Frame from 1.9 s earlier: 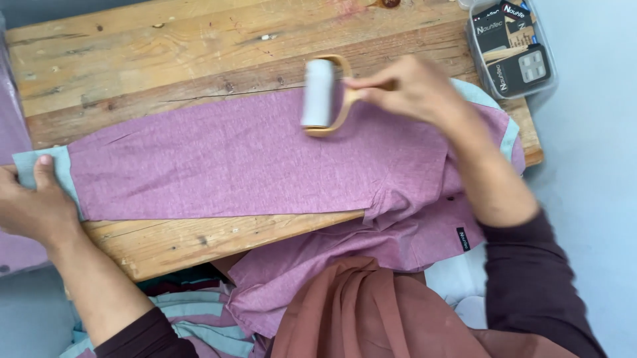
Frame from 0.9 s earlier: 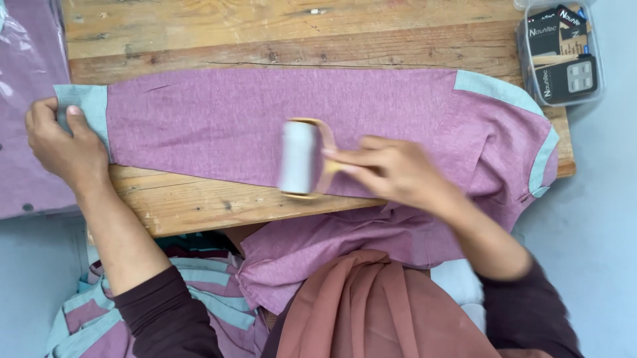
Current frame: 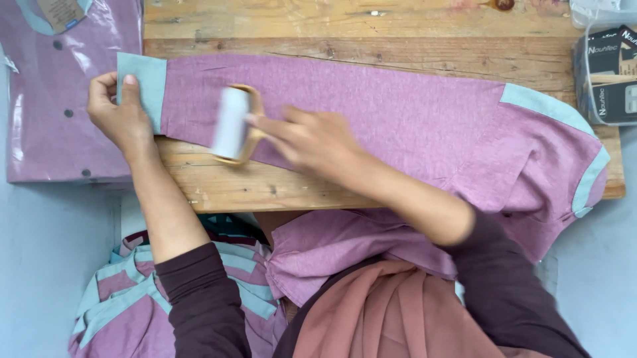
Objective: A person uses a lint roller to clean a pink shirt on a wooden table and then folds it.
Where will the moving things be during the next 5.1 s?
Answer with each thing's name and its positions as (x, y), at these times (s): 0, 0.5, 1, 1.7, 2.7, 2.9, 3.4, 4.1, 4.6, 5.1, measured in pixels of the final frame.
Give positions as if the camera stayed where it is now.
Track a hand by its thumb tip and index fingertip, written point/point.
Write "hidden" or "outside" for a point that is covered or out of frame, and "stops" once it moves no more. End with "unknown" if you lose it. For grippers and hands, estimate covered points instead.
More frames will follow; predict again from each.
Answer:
lint roller with yellow handle: (243, 125) (294, 109) (334, 103) (276, 77) (477, 108) (438, 124) (222, 78) (267, 121) (362, 152) (327, 136)
pink shirt with light blue collar and cuffs: (418, 154) (437, 145) (415, 171) (440, 148) (419, 169) (421, 176) (429, 152) (425, 162) (426, 144) hidden
left hand: (127, 78)/(124, 78) (136, 83)/(124, 83) (134, 84)/(124, 85) (131, 85)/(121, 85) (127, 91)/(119, 90) (128, 88)/(119, 90) (128, 84)/(119, 86) (130, 83)/(123, 84) (125, 88)/(118, 89) unknown
right hand: (269, 132)/(248, 116) (318, 114)/(304, 102) (363, 107)/(345, 95) (299, 78)/(281, 70) (515, 118)/(495, 99) (467, 133)/(451, 115) (240, 82)/(228, 72) (290, 131)/(271, 118) (391, 171)/(371, 152) (353, 154)/(338, 137)

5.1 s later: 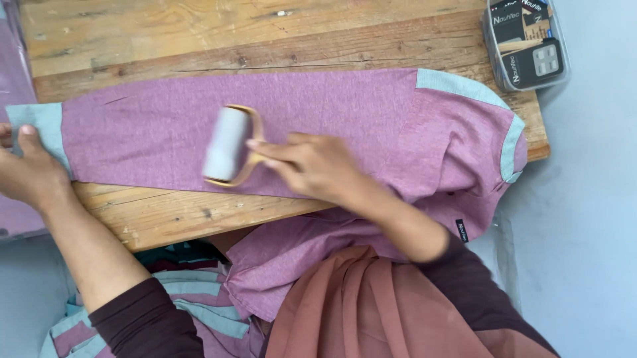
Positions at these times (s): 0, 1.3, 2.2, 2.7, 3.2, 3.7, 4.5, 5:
lint roller with yellow handle: (241, 148) (413, 119) (424, 87) (93, 111) (292, 141) (130, 156) (151, 102) (402, 93)
pink shirt with light blue collar and cuffs: hidden (366, 170) (366, 166) (361, 150) (341, 175) (360, 159) (379, 140) (364, 167)
right hand: (271, 162)/(254, 146) (440, 127)/(420, 108) (451, 91)/(433, 77) (127, 120)/(102, 101) (317, 154)/(296, 138) (163, 169)/(138, 152) (188, 112)/(166, 98) (418, 91)/(413, 91)

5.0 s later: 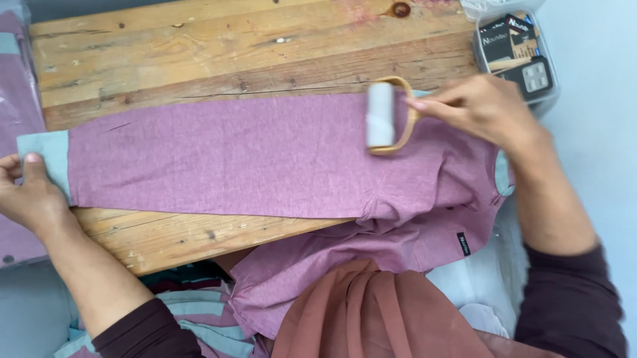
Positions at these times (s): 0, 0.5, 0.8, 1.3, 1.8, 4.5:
lint roller with yellow handle: (396, 114) (297, 112) (439, 124) (260, 157) (543, 97) (525, 74)
pink shirt with light blue collar and cuffs: (363, 184) (359, 186) (362, 188) (350, 205) (359, 187) (281, 161)
left hand: (32, 159)/(25, 161) (30, 160)/(24, 164) (30, 161)/(24, 161) (28, 159)/(24, 163) (124, 126)/(123, 103) (20, 85)/outside
right hand: (411, 113)/(406, 112) (322, 120)/(308, 109) (454, 126)/(446, 116) (290, 179)/(271, 154) (540, 135)/(561, 102) (452, 24)/outside

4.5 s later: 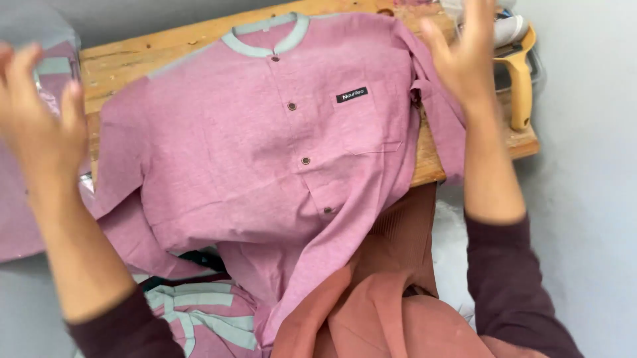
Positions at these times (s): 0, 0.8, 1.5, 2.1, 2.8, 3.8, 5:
lint roller with yellow handle: (512, 58) (512, 58) (512, 58) (512, 58) (512, 58) (401, 51) (196, 56)
pink shirt with light blue collar and cuffs: (284, 154) (296, 173) (304, 175) (297, 169) (295, 167) (303, 172) (304, 171)
left hand: (71, 89)/(39, 51) (160, 274)/(147, 276) (198, 190)/(172, 174) (172, 87)/(166, 66) (161, 75)/(156, 72) (153, 78)/(146, 89) (151, 83)/(142, 88)
right hand: (425, 18)/outside (483, 194)/(486, 214) (432, 137)/(445, 118) (377, 19)/(378, 31) (378, 17)/(391, 2) (420, 85)/(416, 58) (213, 47)/(206, 40)

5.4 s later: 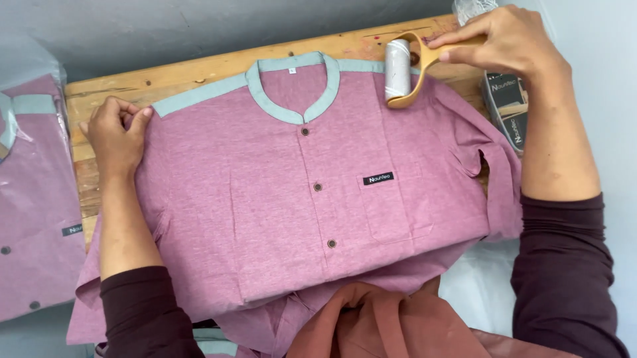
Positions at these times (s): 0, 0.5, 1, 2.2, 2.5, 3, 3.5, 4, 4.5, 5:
lint roller with yellow handle: (415, 66) (440, 122) (390, 93) (376, 129) (365, 146) (192, 111) (260, 183) (242, 181) (205, 255) (318, 227)
pink shirt with light blue collar and cuffs: (309, 199) (307, 200) (302, 198) (305, 200) (303, 199) (305, 201) (303, 207) (300, 206) (310, 192) (290, 195)
left hand: (148, 111)/(136, 117) (147, 111)/(133, 117) (145, 111)/(130, 119) (145, 110)/(132, 116) (144, 107)/(134, 113) (147, 110)/(136, 116) (137, 122)/(130, 117) (96, 175)/(101, 180) (122, 166)/(97, 169) (124, 166)/(102, 172)
right hand: (441, 54)/(435, 42) (473, 129)/(464, 110) (408, 117)/(399, 95) (396, 159)/(389, 132) (397, 155)/(383, 144) (214, 120)/(201, 109) (286, 191)/(273, 179) (271, 192)/(254, 181) (232, 263)/(214, 254) (347, 236)/(331, 225)

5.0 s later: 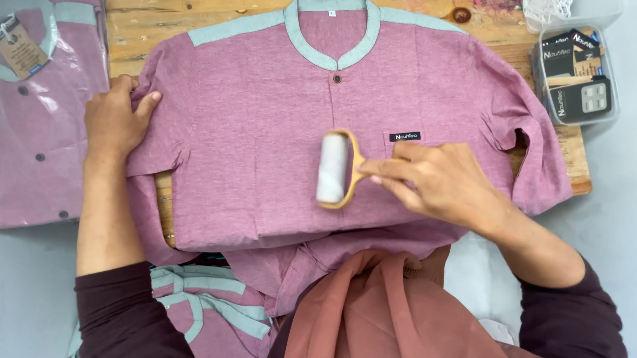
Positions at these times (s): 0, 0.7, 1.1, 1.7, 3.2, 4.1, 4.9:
lint roller with yellow handle: (346, 169) (310, 142) (241, 53) (442, 161) (452, 26) (411, 164) (412, 144)
pink shirt with light blue collar and cuffs: (314, 149) (326, 172) (323, 161) (327, 156) (322, 152) (316, 155) (344, 154)
left hand: (158, 93)/(137, 97) (158, 70)/(143, 82) (180, 32)/(165, 44) (181, 33)/(158, 46) (177, 32)/(156, 45) (171, 34)/(152, 45) (148, 256)/(145, 258)
right hand: (376, 179)/(361, 167) (348, 158)/(322, 139) (278, 81)/(251, 53) (474, 195)/(461, 162) (465, 56)/(458, 28) (442, 174)/(427, 157) (445, 162)/(431, 140)

